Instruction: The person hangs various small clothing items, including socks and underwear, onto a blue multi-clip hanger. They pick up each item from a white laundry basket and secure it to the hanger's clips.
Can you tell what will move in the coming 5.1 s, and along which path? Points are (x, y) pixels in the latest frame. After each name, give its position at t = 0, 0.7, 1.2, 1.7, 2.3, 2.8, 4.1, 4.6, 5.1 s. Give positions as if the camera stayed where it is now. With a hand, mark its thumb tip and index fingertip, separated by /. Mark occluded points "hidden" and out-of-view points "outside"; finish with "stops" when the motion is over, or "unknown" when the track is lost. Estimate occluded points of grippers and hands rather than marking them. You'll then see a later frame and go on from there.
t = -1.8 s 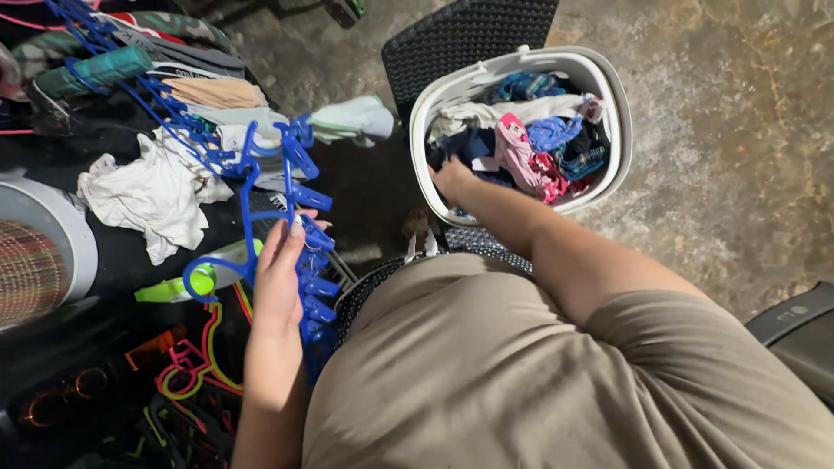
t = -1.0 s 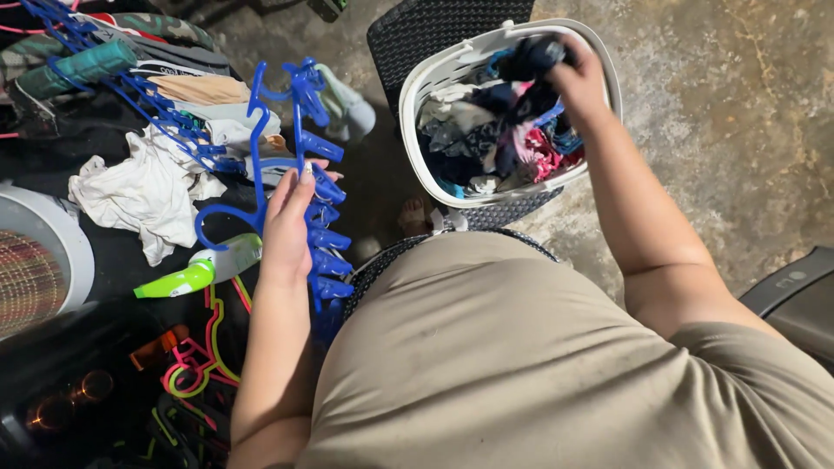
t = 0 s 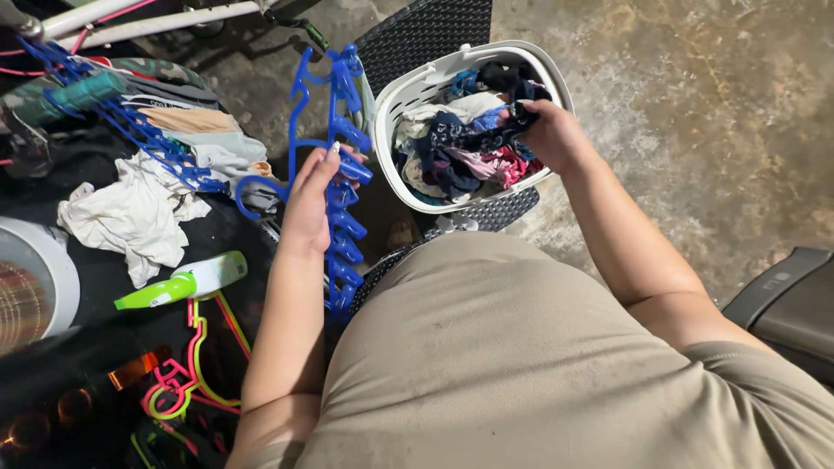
blue multi-clip hanger: (331, 176) (348, 178) (349, 162) (370, 141) (382, 141) (377, 130) (389, 151) (380, 146) (386, 143)
navy sock with white pattern: (472, 130) (449, 139) (423, 145) (424, 148) (428, 166) (430, 180) (436, 183) (472, 164) (431, 157)
left hand: (333, 153)/(347, 153) (354, 158)/(363, 153) (351, 129)/(367, 129) (396, 131)/(378, 95) (394, 91)/(406, 89) (408, 139)/(371, 67) (401, 124)/(404, 113) (369, 114)/(379, 109) (380, 117)/(389, 110)
right hand: (531, 104)/(512, 97) (459, 150)/(469, 132) (434, 117)/(425, 106) (413, 116)/(420, 99) (407, 124)/(418, 87) (403, 110)/(395, 103) (416, 110)/(418, 128) (482, 148)/(478, 133) (431, 115)/(426, 108)

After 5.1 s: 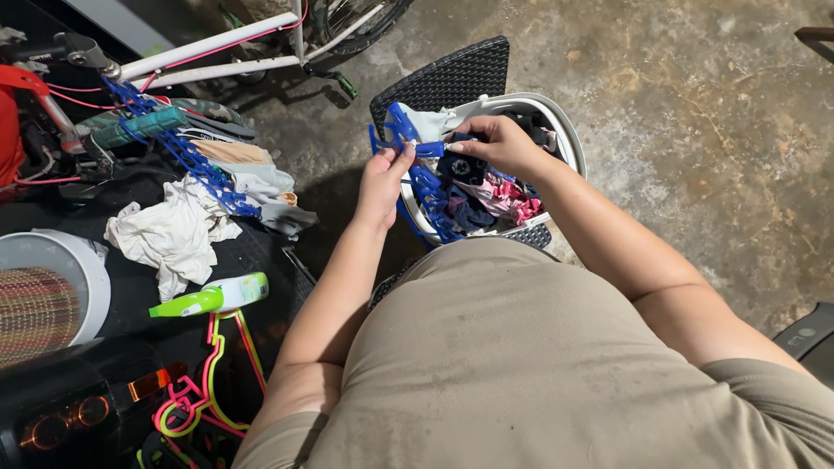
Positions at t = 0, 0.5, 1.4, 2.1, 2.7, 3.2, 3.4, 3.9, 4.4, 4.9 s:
blue multi-clip hanger: (414, 172) (420, 176) (447, 162) (457, 168) (373, 171) (337, 214) (306, 212) (318, 219) (362, 228) (352, 236)
navy sock with white pattern: (463, 169) (464, 168) (473, 201) (492, 161) (416, 152) (375, 187) (342, 182) (341, 190) (392, 205) (382, 196)
white sock with striped cuff: (511, 150) (511, 150) (511, 150) (511, 150) (511, 150) (511, 150) (511, 150) (513, 152) (540, 50) (508, 96)
left hand: (411, 148)/(418, 144) (422, 150)/(428, 145) (433, 191)/(427, 174) (458, 176)/(463, 174) (370, 158)/(378, 162) (328, 199)/(335, 193) (287, 198)/(305, 192) (303, 205)/(318, 203) (368, 204)/(369, 203) (354, 217)/(355, 215)
right hand: (455, 148)/(451, 143) (452, 144)/(450, 120) (457, 170)/(456, 168) (482, 182)/(491, 161) (506, 108)/(505, 112) (508, 206)/(508, 204) (545, 160)/(547, 149) (537, 138)/(537, 131) (526, 47)/(524, 33) (479, 141)/(471, 131)

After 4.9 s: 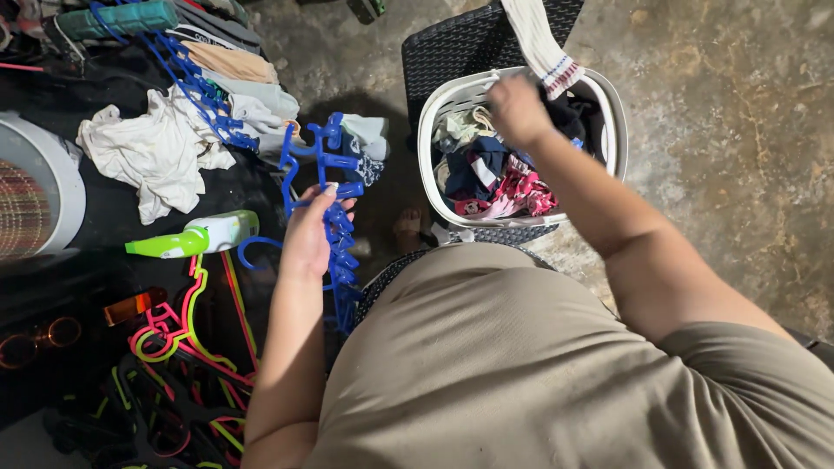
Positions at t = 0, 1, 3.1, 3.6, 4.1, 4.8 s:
blue multi-clip hanger: (326, 211) (329, 221) (382, 129) (349, 69) (312, 85) (391, 148)
pale green underwear: (456, 129) (465, 141) hidden (512, 78) (557, 75) (483, 171)
left hand: (332, 191)/(334, 186) (336, 196)/(338, 195) (336, 54)/(422, 41) outside outside (404, 99)/(408, 94)
right hand: (499, 115)/(493, 100) (472, 184)/(471, 153) unknown

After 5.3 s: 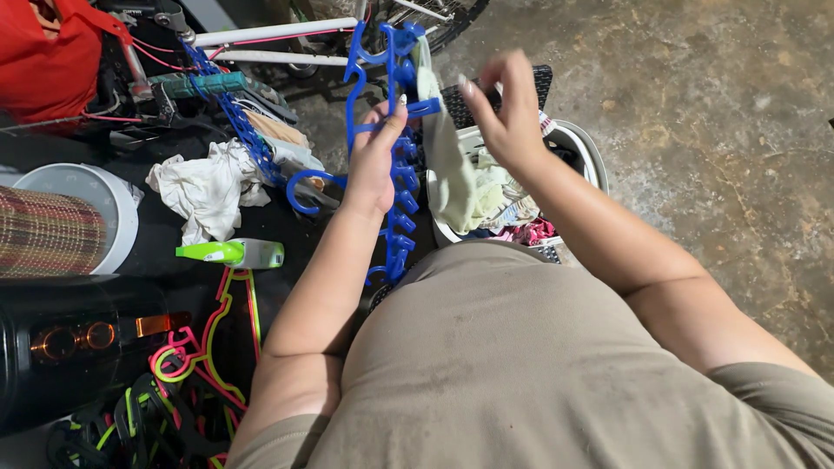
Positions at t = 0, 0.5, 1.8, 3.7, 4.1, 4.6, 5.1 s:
blue multi-clip hanger: (394, 150) (391, 165) (249, 210) (369, 201) (367, 196) (360, 210) (355, 214)
navy sock with white pattern: hidden hidden hidden (410, 154) (408, 155) (398, 165) (392, 162)
pale green underwear: (451, 169) (457, 196) (325, 180) (408, 191) (408, 187) (399, 192) (396, 197)
pink patterned underwear: (529, 232) (529, 232) (529, 232) (506, 142) (491, 176) (483, 160) (483, 160)
left hand: (400, 109)/(406, 104) (392, 133)/(400, 134) (236, 216)/(269, 217) (371, 193)/(381, 203) (369, 192)/(379, 201) (363, 206)/(374, 213) (361, 205)/(371, 215)
right hand: (455, 95)/(470, 88) (414, 163)/(414, 160) (439, 186)/(432, 158) (499, 130)/(503, 128) (481, 213)/(474, 199) (481, 248)/(472, 245) (495, 201)/(495, 196)

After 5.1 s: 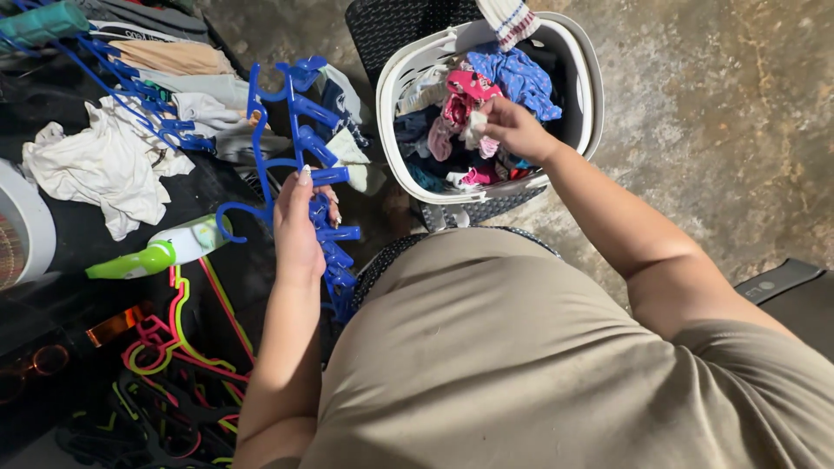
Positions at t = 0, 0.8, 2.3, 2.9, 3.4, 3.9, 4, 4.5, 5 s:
blue multi-clip hanger: (300, 185) (293, 174) (327, 138) (350, 135) (302, 174) (314, 149) (317, 145) (344, 135) (345, 139)
navy sock with white pattern: (336, 104) (326, 82) hidden hidden hidden hidden hidden hidden hidden
white sock with striped cuff: (507, 18) (507, 18) (507, 18) (507, 18) outside outside outside (482, 172) (419, 153)
pale green underwear: (351, 154) (342, 129) hidden hidden hidden hidden hidden hidden hidden
white sock with striped cuff: (476, 128) (457, 98) (403, 137) (408, 121) (362, 142) (381, 121) (384, 120) (401, 121) (384, 121)
left hand: (304, 173)/(321, 182) (292, 156)/(311, 170) (333, 115)/(349, 121) (362, 118)/(372, 123) (305, 152)/(317, 157) (317, 122)/(330, 129) (319, 116)/(334, 126) (348, 111)/(363, 116) (348, 120)/(361, 121)
right hand: (480, 127)/(480, 120) (548, 90)/(554, 68) (402, 115)/(396, 105) (412, 80)/(403, 90) (482, 18)/outside outside outside (468, 97)/(449, 99) (412, 119)/(431, 105)

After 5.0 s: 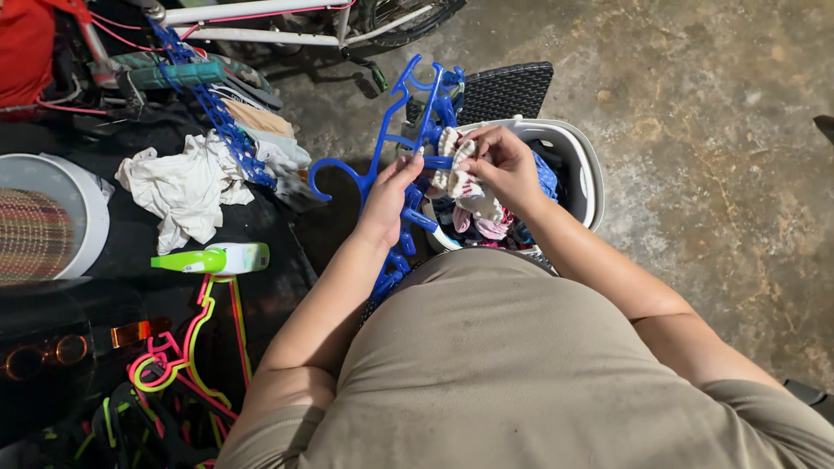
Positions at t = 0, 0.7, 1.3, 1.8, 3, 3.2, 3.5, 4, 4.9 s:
blue multi-clip hanger: (412, 172) (415, 172) (412, 174) (412, 177) (385, 173) (391, 174) (393, 182) (392, 196) (322, 141)
white sock with striped cuff: (472, 182) (470, 186) (459, 177) (452, 168) (436, 146) (436, 147) (431, 155) (444, 168) (413, 148)
white sock with striped cuff: (443, 163) (446, 165) (442, 165) (441, 164) (422, 144) (425, 145) (422, 151) (431, 165) (374, 142)
blue patterned underwear: (546, 179) (546, 179) (546, 179) (546, 179) (546, 179) (546, 179) (546, 179) (546, 179) (475, 195)
left hand: (418, 158)/(426, 162) (424, 161)/(434, 164) (418, 164)/(425, 167) (419, 167)/(429, 170) (383, 161)/(401, 158) (392, 168)/(397, 153) (392, 177)/(397, 167) (402, 197)/(396, 205) (320, 150)/(335, 159)
right hand: (464, 164)/(480, 155) (461, 182)/(463, 154) (465, 173)/(470, 160) (456, 183)/(460, 168) (447, 185)/(461, 174) (415, 211)/(408, 200) (401, 216)/(400, 209) (410, 220)/(414, 210) (459, 239)/(451, 216)

